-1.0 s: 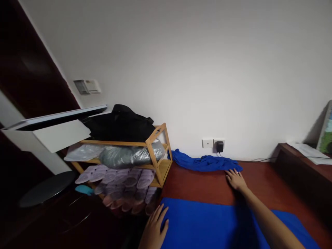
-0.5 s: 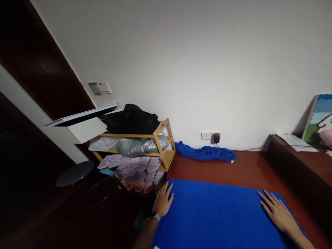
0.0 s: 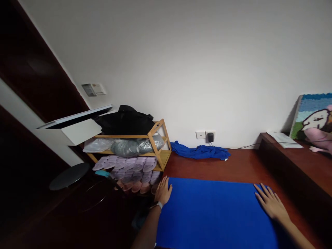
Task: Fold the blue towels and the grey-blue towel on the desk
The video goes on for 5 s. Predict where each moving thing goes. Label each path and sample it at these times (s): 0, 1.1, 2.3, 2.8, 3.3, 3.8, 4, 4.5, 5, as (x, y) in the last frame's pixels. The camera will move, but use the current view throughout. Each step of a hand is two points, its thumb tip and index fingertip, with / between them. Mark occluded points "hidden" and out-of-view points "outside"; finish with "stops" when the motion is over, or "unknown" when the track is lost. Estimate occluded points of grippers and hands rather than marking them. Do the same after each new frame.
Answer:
right hand: (257, 196)/(256, 186) (200, 188)/(201, 178) (203, 187)/(204, 176) (227, 191)/(228, 181) (258, 193)/(259, 183) (214, 183)/(216, 174) (177, 192)/(180, 181) (252, 193)/(252, 183) (257, 192)/(260, 183)

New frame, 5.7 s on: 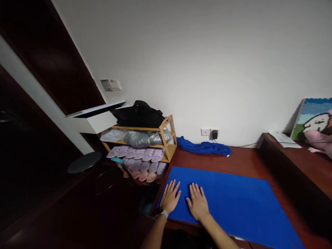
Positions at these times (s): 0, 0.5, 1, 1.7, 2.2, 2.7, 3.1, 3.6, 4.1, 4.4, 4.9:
left hand: (180, 192)/(180, 182) (179, 190)/(180, 181) (175, 190)/(176, 182) (175, 194)/(174, 184) (175, 193)/(174, 183) (174, 193)/(174, 184) (174, 193)/(174, 184) (173, 193)/(174, 183) (174, 189)/(176, 186) (267, 235)/(266, 227) (295, 246)/(295, 241)
right hand: (187, 198)/(190, 186) (244, 206)/(247, 196) (265, 211)/(268, 200) (205, 197)/(208, 186) (242, 198)/(244, 188) (232, 190)/(235, 180) (212, 181)/(215, 173) (266, 189)/(265, 181) (269, 186)/(266, 180) (270, 186)/(266, 180) (272, 184)/(266, 180)

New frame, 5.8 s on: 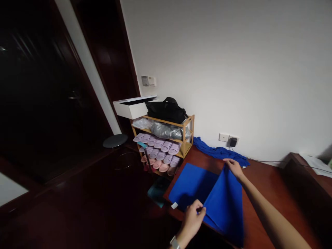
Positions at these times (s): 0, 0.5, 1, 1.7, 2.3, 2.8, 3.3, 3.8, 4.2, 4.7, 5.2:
blue towel: (213, 197) (198, 192) (197, 194) (212, 193) (265, 239) outside (275, 247) (292, 240) outside (234, 199) (226, 199)
left hand: (204, 206)/(205, 210) (167, 199)/(169, 201) (168, 199)/(170, 196) (188, 182)/(187, 180) (217, 177)/(216, 172) (236, 196)/(232, 190) (225, 178)/(221, 174) (228, 189)/(225, 185) (239, 193)/(237, 190) (202, 197)/(205, 199) (196, 203)/(199, 206)
right hand: (226, 161)/(223, 161) (188, 165)/(185, 165) (187, 164)/(186, 164) (251, 172)/(246, 168) outside/(318, 205) outside outside/(328, 224) outside outside (220, 176)/(216, 171) (246, 222)/(247, 209)

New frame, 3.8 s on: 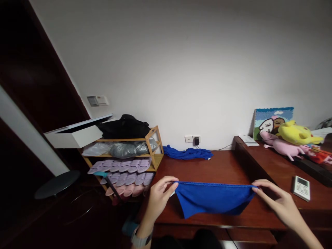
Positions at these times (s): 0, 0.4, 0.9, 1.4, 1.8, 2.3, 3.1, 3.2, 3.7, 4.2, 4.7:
blue towel: (215, 199) (222, 210) (202, 192) (197, 195) stops
left hand: (177, 183)/(176, 181) (184, 182)/(184, 181) (175, 203)/(178, 203) (171, 212)/(175, 213) (170, 214)/(174, 213) (212, 207)/(211, 196) (180, 207)/(179, 196) (187, 202)/(185, 193) (198, 194)/(195, 186) (182, 195)/(179, 186) (203, 185)/(203, 176)
right hand: (255, 190)/(254, 187) (245, 166)/(244, 163) (188, 176)/(184, 173) (215, 206)/(214, 195) (216, 210)/(217, 199) (218, 215)/(218, 203) (213, 195)/(216, 187) (213, 195)/(216, 187) (215, 195)/(216, 187) (212, 182)/(214, 176) (212, 181)/(213, 175)

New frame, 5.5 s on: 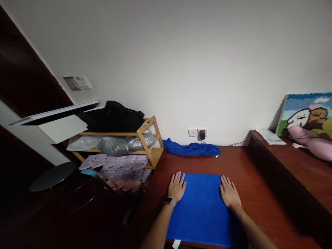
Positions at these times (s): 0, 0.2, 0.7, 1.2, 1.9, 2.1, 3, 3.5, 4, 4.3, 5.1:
left hand: (186, 182)/(185, 173) (202, 184)/(202, 174) (187, 181)/(185, 172) (208, 182)/(208, 172) (185, 180)/(181, 173) (186, 180)/(182, 172) (220, 186)/(218, 176) (186, 180)/(182, 172) (187, 180)/(182, 172) (209, 183)/(206, 173) (187, 181)/(183, 172)

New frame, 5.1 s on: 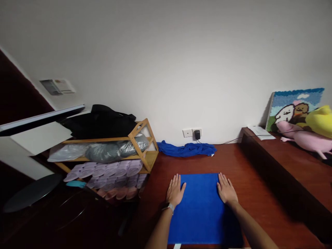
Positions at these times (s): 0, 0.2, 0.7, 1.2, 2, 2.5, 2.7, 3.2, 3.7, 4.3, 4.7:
left hand: (185, 183)/(180, 174) (185, 183)/(180, 174) (186, 181)/(179, 174) (214, 185)/(210, 175) (181, 185)/(176, 176) (181, 183)/(176, 175) (198, 185)/(193, 175) (192, 196)/(187, 185) (186, 197)/(180, 186) (177, 195)/(171, 187) (210, 205)/(206, 190)

